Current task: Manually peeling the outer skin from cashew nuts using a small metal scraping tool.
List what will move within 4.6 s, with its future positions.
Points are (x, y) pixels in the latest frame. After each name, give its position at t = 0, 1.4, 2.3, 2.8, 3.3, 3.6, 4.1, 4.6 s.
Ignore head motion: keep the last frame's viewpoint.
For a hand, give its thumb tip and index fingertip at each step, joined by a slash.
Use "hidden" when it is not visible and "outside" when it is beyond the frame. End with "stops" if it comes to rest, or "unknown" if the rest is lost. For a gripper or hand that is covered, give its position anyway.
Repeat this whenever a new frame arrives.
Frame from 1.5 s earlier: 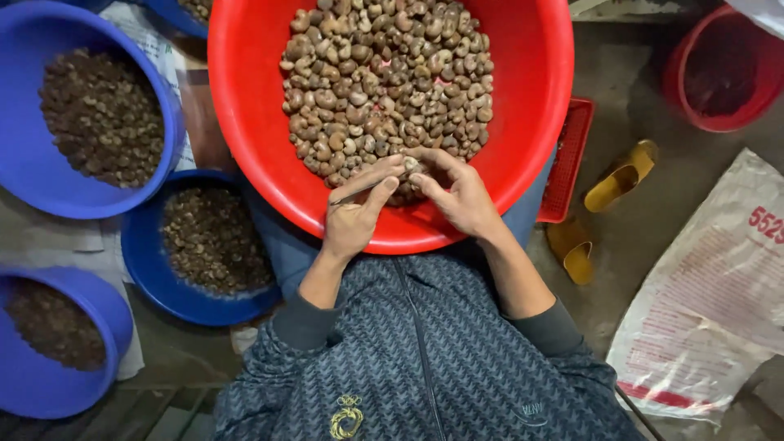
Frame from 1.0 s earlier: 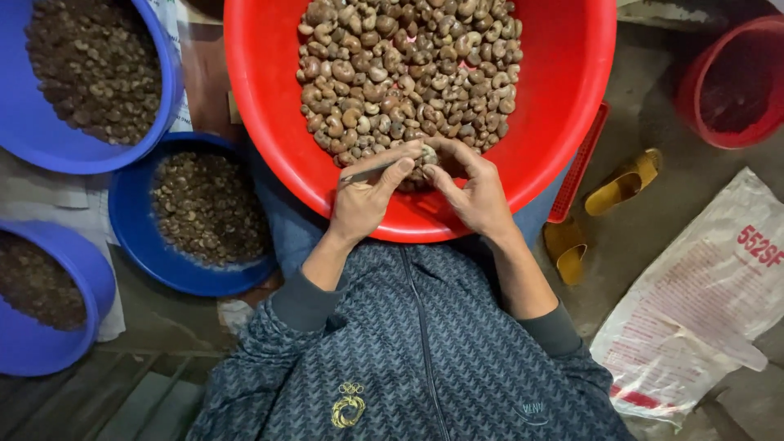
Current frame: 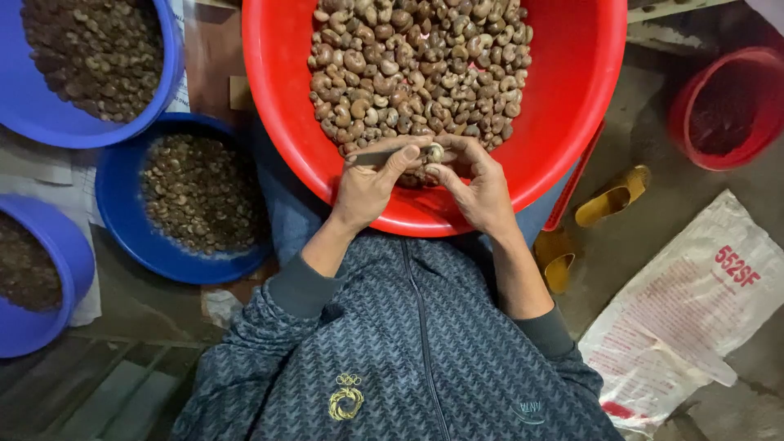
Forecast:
small metal scraping tool: (379, 157) (383, 166) (379, 166) (366, 147) (358, 145) (357, 145) (368, 153) (366, 154)
cashew nut: (434, 153) (436, 150) (439, 145) (553, 132) hidden hidden hidden hidden
left hand: (419, 145)/(428, 138) (424, 157)/(432, 144) (424, 158)/(432, 147) (396, 140)/(409, 132) (386, 138)/(395, 130) (388, 138)/(399, 130) (397, 149)/(408, 142) (396, 148)/(410, 139)
right hand: (427, 168)/(437, 138) (432, 164)/(432, 136) (449, 154)/(428, 139) (561, 143)/(545, 129) (590, 166)/(587, 163) (560, 140)/(572, 119) (439, 155)/(437, 143) (426, 166)/(435, 149)

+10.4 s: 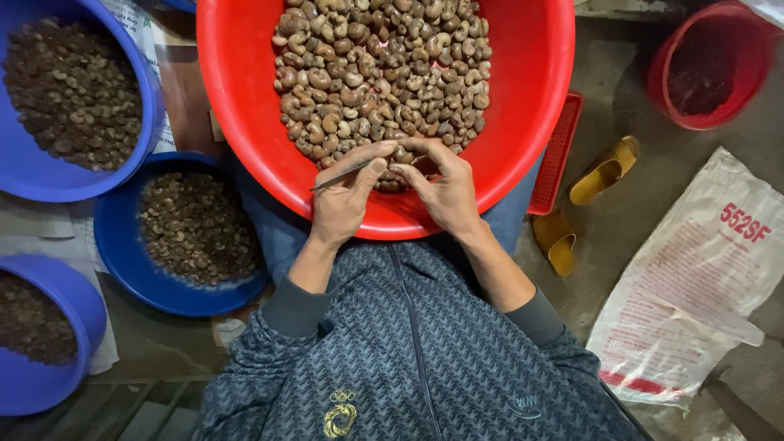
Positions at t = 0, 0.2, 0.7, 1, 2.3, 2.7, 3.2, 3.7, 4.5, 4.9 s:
right hand: (390, 165)/(398, 144) (392, 166)/(396, 142) (396, 165)/(396, 139) (398, 165)/(397, 135) (404, 165)/(399, 139) (405, 163)/(405, 146) (415, 154)/(411, 148) (420, 151)/(411, 144) (404, 166)/(400, 148) (404, 165)/(403, 144)

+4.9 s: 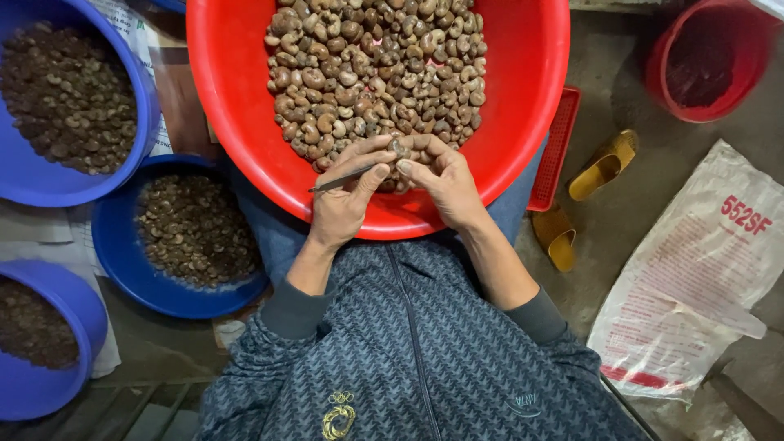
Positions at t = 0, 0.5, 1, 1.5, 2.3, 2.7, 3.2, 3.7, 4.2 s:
left hand: (388, 165)/(394, 153) (379, 160)/(385, 149) (385, 163)/(391, 152) (379, 157)/(386, 147) (378, 152)/(385, 144) (378, 151)/(386, 142) (377, 153)/(387, 146) stops
right hand: (402, 164)/(400, 142) (400, 166)/(399, 147) (399, 165)/(399, 146) (403, 160)/(405, 142) (575, 144)/(584, 143) (592, 139)/(606, 129) (404, 152)/(405, 138) (409, 147)/(408, 141) (411, 155)/(410, 151)

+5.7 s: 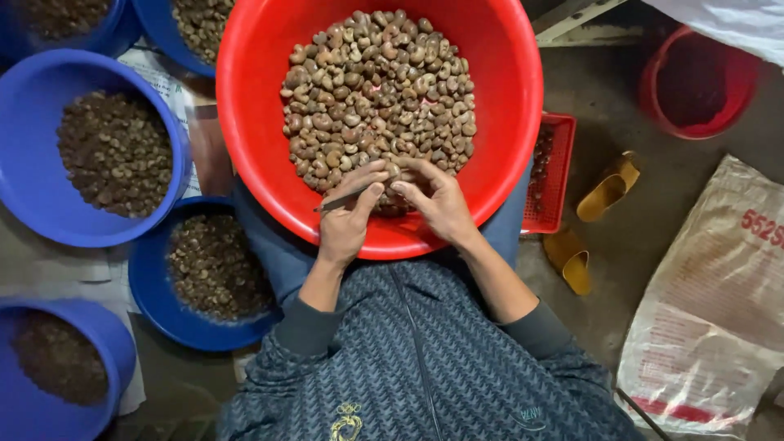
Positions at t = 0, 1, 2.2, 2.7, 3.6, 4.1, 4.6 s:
cashew nut: (397, 175) (393, 181) (400, 183) (397, 183) (405, 184) (411, 185) (404, 184)
right hand: (393, 190)/(394, 162) (390, 200)/(393, 166) (408, 193)/(404, 166) (395, 198)/(398, 167) (394, 198)/(410, 169) stops

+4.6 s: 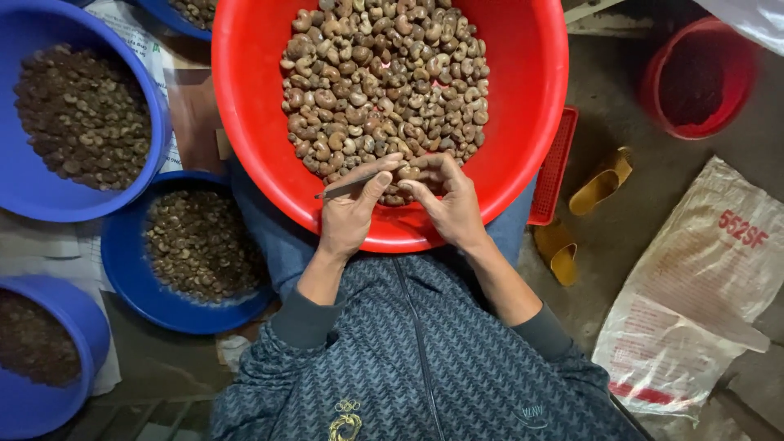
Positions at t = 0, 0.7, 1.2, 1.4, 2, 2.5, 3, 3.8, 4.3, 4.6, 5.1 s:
left hand: (393, 178)/(400, 167) (397, 182)/(404, 171) (388, 180)/(396, 170) (396, 181)/(403, 171) (391, 175)/(398, 165) (398, 182)/(405, 173) (398, 184)/(404, 175) (395, 176)/(401, 166) (397, 176)/(402, 166) (399, 177)/(403, 168) (381, 168)/(387, 160)
right hand: (406, 184)/(415, 162) (409, 181)/(414, 166) (413, 183)/(416, 169) (411, 182)/(420, 164) (401, 185)/(416, 168) (406, 184)/(408, 162) (406, 184)/(412, 153) (406, 179)/(409, 143) (408, 180)/(408, 147) (404, 183)/(405, 150) (482, 158)/(502, 132)

